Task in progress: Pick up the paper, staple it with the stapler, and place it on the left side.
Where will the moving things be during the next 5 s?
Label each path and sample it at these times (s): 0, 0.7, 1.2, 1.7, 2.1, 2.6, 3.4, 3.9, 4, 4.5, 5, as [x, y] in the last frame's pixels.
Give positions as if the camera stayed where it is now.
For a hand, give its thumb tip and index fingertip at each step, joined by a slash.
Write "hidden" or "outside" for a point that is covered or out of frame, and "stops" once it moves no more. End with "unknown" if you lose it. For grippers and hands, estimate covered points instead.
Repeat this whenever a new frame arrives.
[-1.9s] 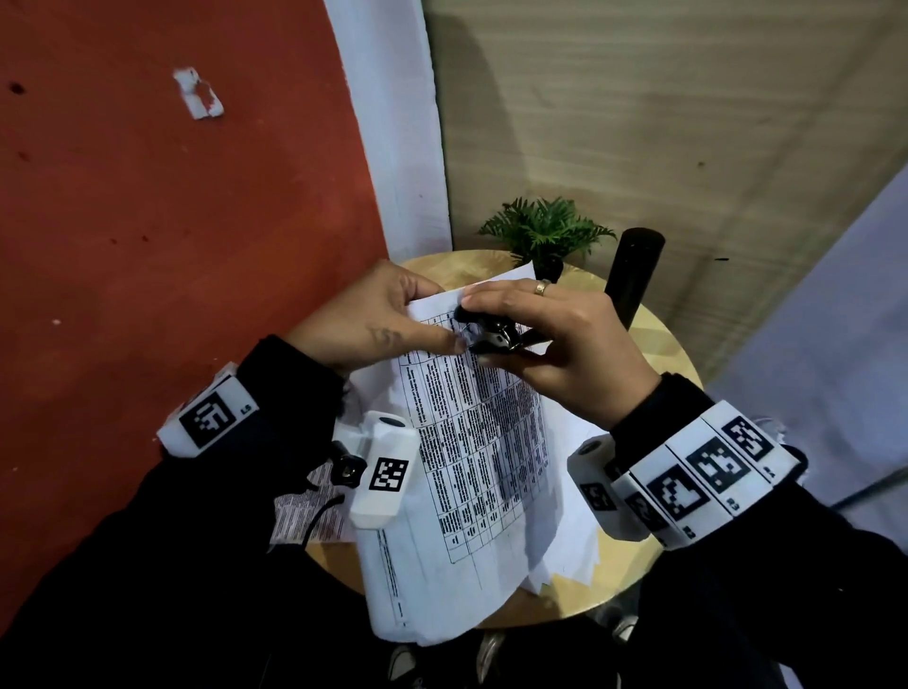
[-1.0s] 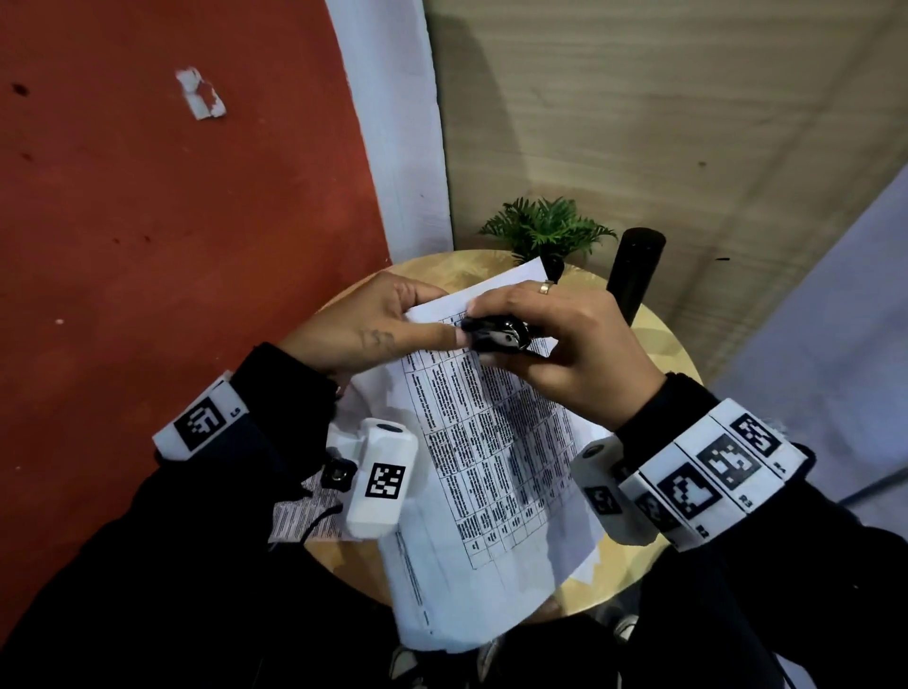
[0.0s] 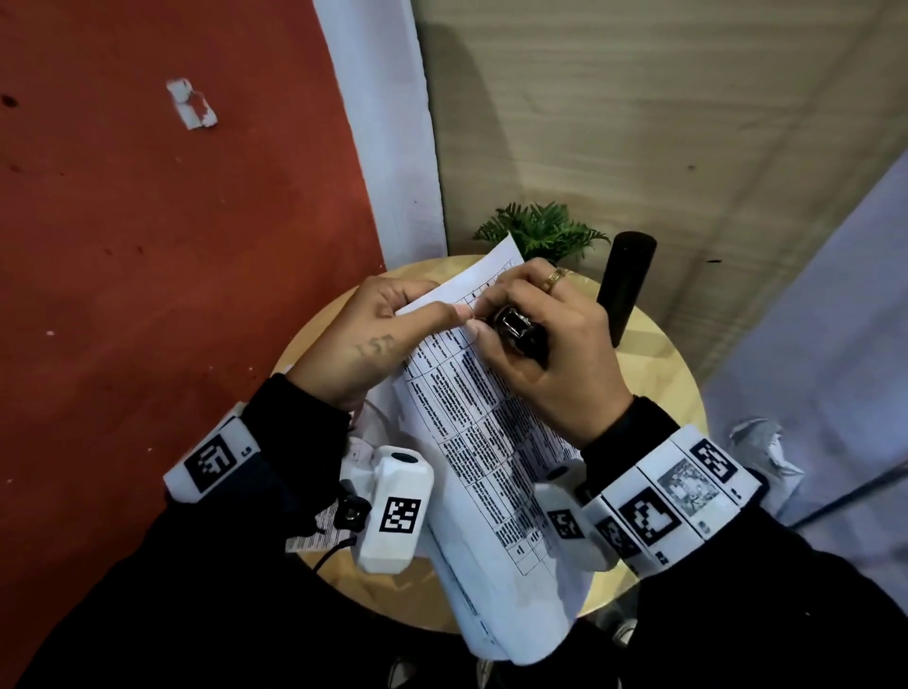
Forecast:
small black stapler tool: [519, 330] [534, 306] [535, 336] [562, 325] [568, 314] [577, 281] [483, 523] [492, 530] [492, 531] [488, 529] [497, 517]
printed sheets with a table: [482, 440] hidden hidden [469, 402] [439, 382] [410, 320] [304, 435] [325, 417] stops
left hand: [472, 305]/[463, 323] [483, 324]/[476, 326] [496, 334]/[492, 327] [462, 344]/[449, 317] [428, 339]/[429, 313] [361, 301]/[336, 250] [281, 410]/[268, 405] [388, 417]/[371, 395] [437, 433]/[409, 405] [469, 465]/[445, 432] [448, 442]/[428, 433]
right hand: [471, 313]/[476, 307] [478, 323]/[490, 344] [485, 316]/[484, 323] [517, 315]/[513, 322] [523, 327]/[522, 284] [523, 284]/[540, 284] [478, 531]/[470, 517] [494, 536]/[484, 519] [495, 537]/[485, 520] [497, 533]/[485, 518] [503, 518]/[496, 519]

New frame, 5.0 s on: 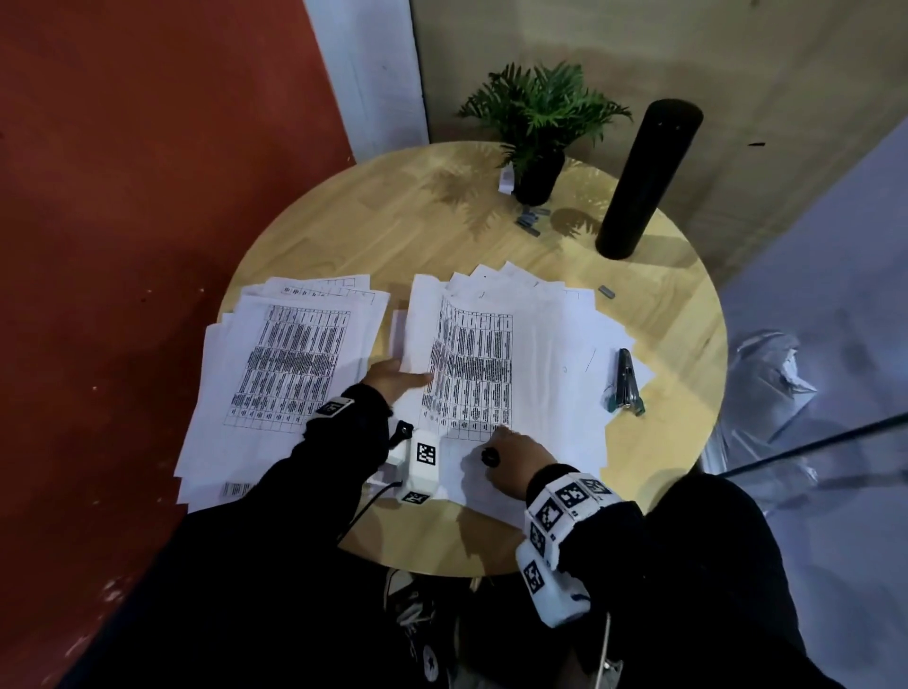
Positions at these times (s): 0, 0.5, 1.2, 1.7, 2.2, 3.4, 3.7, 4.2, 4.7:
small black stapler tool: [491, 456] [553, 329] [628, 246] [670, 233] [658, 241] [533, 229] [496, 238] [502, 249] [494, 258]
printed sheets with a dense table: [465, 375] [439, 317] [447, 254] [468, 229] [461, 252] [443, 382] [460, 386] [460, 406] [455, 414]
left hand: [435, 375]/[412, 363] [414, 345]/[410, 329] [346, 259]/[322, 214] [370, 207]/[375, 224] [398, 109]/[349, 49] [422, 170]/[388, 236] [444, 155]/[402, 234] [469, 167]/[423, 244] [468, 179]/[428, 246]
right hand: [498, 458]/[490, 457] [528, 315]/[546, 319] [559, 249]/[575, 233] [610, 207]/[613, 203] [593, 219]/[620, 219] [447, 291]/[452, 144] [444, 289]/[449, 152] [460, 289]/[443, 175] [457, 293]/[437, 187]

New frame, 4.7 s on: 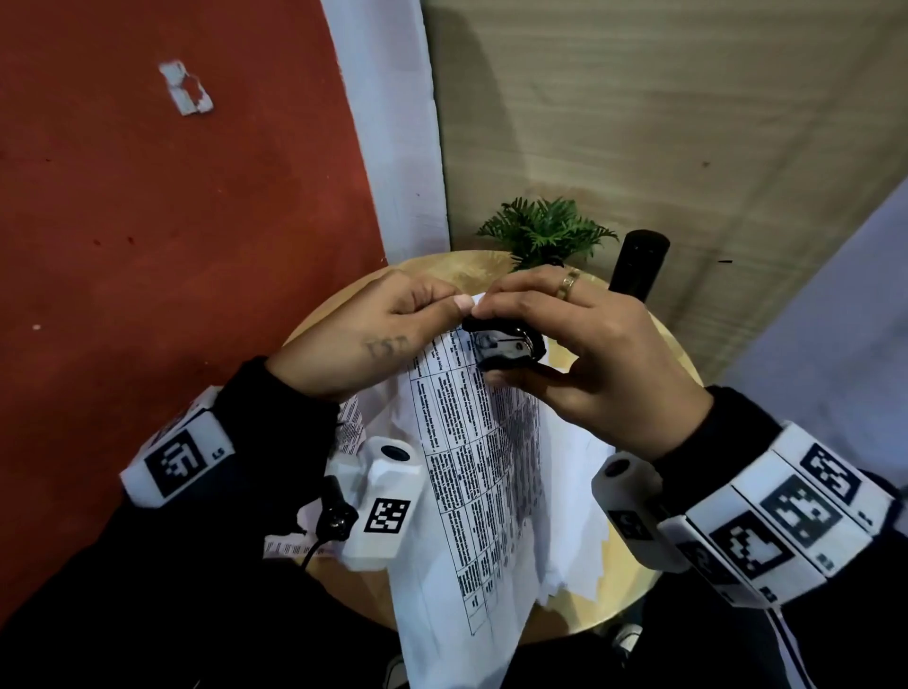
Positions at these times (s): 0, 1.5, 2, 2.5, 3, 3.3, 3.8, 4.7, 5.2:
small black stapler tool: [505, 344] [503, 349] [514, 340] [533, 323] [567, 289] [584, 307] [534, 316] [554, 325] [544, 337]
printed sheets with a dense table: [471, 469] [466, 480] [502, 472] [498, 456] [498, 435] [478, 415] [464, 402] [469, 422] [479, 459]
left hand: [491, 298]/[459, 334] [491, 303]/[454, 341] [480, 356]/[496, 348] [482, 332]/[505, 319] [477, 319]/[481, 328] [459, 322]/[458, 324] [462, 321]/[473, 318] [491, 312]/[498, 343] [504, 296]/[496, 341]
right hand: [481, 365]/[471, 300] [480, 366]/[471, 310] [480, 358]/[488, 318] [497, 349]/[502, 296] [511, 319]/[534, 262] [538, 335]/[554, 288] [504, 355]/[505, 301] [515, 353]/[527, 286] [517, 362]/[513, 293]

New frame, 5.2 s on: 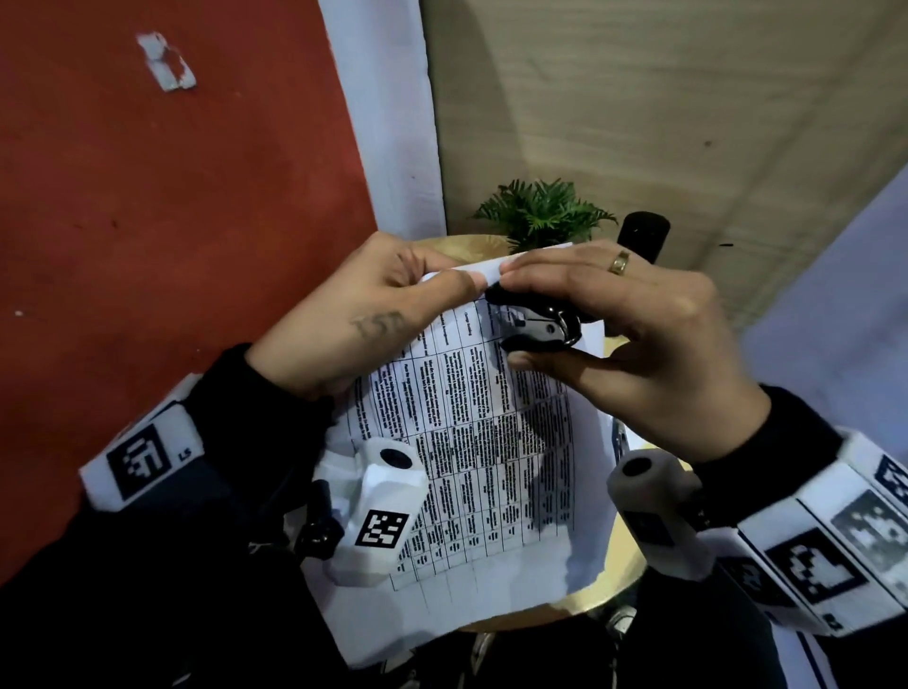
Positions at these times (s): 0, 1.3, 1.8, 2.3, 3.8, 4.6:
small black stapler tool: [536, 320] [540, 308] [563, 284] [592, 313] [494, 452] [494, 499]
printed sheets with a dense table: [468, 448] [476, 442] [487, 427] [440, 376] [287, 392] [322, 400]
left hand: [494, 277]/[486, 325] [500, 312]/[522, 301] [508, 297]/[523, 285] [451, 268]/[437, 287] [256, 392]/[230, 390] [448, 433]/[405, 399]
right hand: [508, 346]/[504, 274] [502, 329]/[510, 279] [509, 302]/[526, 246] [545, 332]/[562, 312] [475, 461]/[484, 456] [475, 513]/[490, 505]

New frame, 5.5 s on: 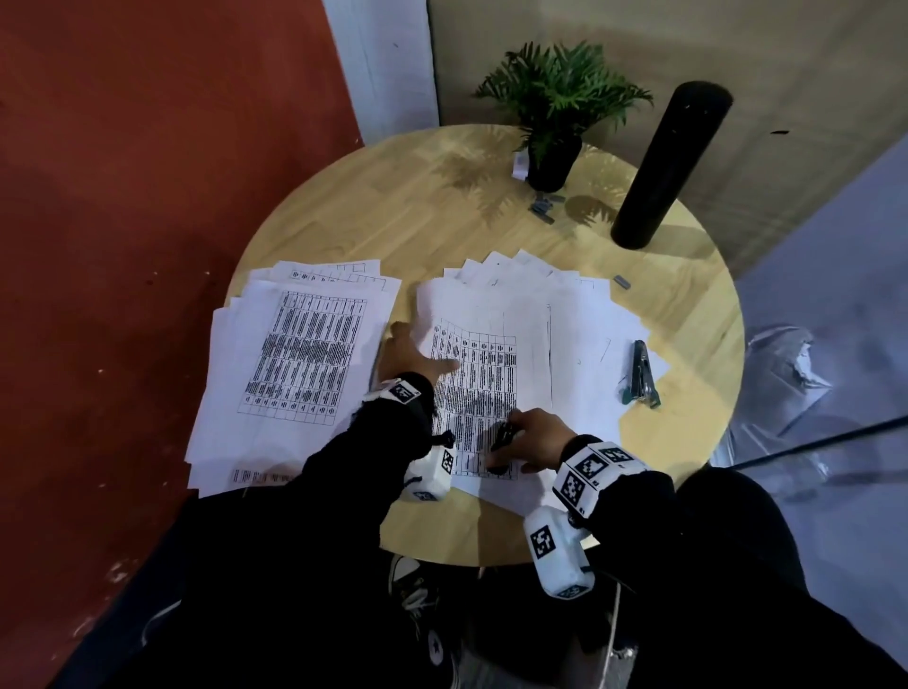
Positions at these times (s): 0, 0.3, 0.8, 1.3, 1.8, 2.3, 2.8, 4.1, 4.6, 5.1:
small black stapler tool: [504, 442] [513, 429] [603, 266] [629, 233] [691, 240] [745, 271] [515, 163] [511, 188] [531, 181] [651, 41]
printed sheets with table and wide margin: [480, 384] [476, 374] [503, 237] [485, 191] [513, 165] hidden hidden hidden hidden hidden
left hand: [457, 360]/[404, 328] [436, 350]/[416, 339] [420, 262]/[419, 245] [396, 209]/[368, 177] [324, 64]/outside [435, 132]/[410, 167] [479, 47]/[411, 171] [456, 79]/[447, 199] [502, 214]/[479, 189] [464, 117]/[430, 129]
right hand: [486, 459]/[497, 444] [495, 440]/[501, 433] [587, 277]/[581, 253] [644, 260]/[606, 216] [728, 289]/[653, 208] [774, 332]/[703, 224] [484, 234]/[473, 76] [473, 230]/[455, 123] [481, 216]/[488, 131] [550, 84]/outside

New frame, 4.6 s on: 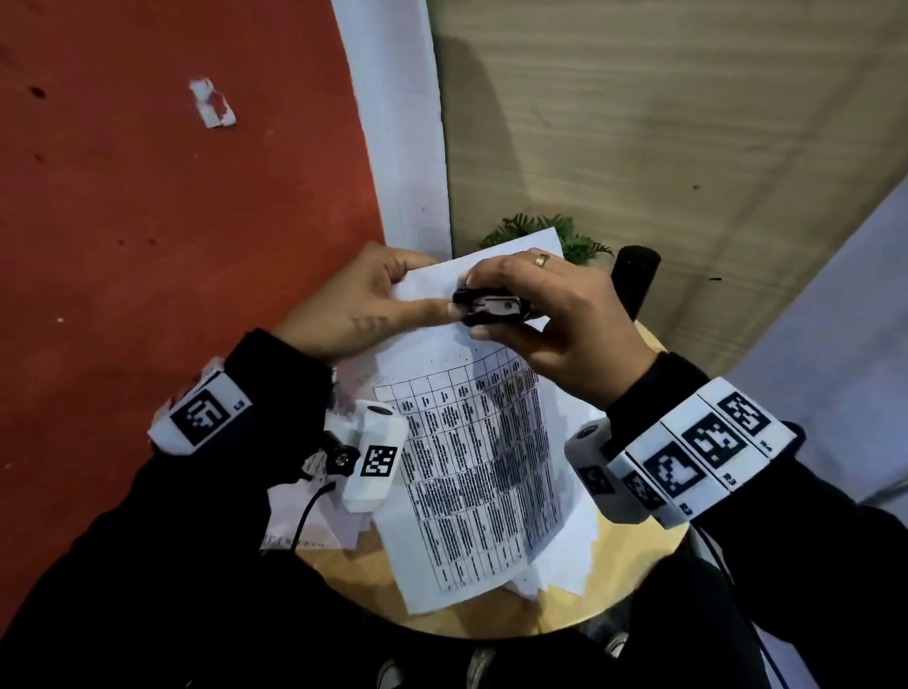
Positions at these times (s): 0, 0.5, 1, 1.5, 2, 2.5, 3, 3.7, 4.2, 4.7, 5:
small black stapler tool: [492, 305] [538, 253] [506, 285] [503, 299] [501, 305] [505, 303] [513, 298] [521, 287] [492, 316] [554, 336] [550, 324]
printed sheets with table and wide margin: [471, 419] [482, 354] [457, 405] [460, 431] [450, 446] [454, 427] [469, 411] [469, 389] [467, 419] [463, 354] [421, 342]
left hand: [476, 320]/[466, 308] [460, 275]/[443, 281] [436, 295]/[435, 308] [461, 291]/[477, 307] [456, 292]/[478, 322] [458, 292]/[476, 310] [480, 314]/[489, 301] [480, 287]/[487, 289] [479, 293]/[473, 299] [452, 274]/[434, 294] [449, 259]/[411, 282]
right hand: [466, 321]/[471, 282] [496, 267]/[516, 237] [488, 315]/[491, 253] [485, 331]/[479, 267] [484, 335]/[476, 271] [478, 326]/[482, 288] [481, 320]/[488, 278] [478, 281]/[483, 306] [476, 317]/[479, 299] [546, 336]/[548, 344] [544, 335]/[532, 315]

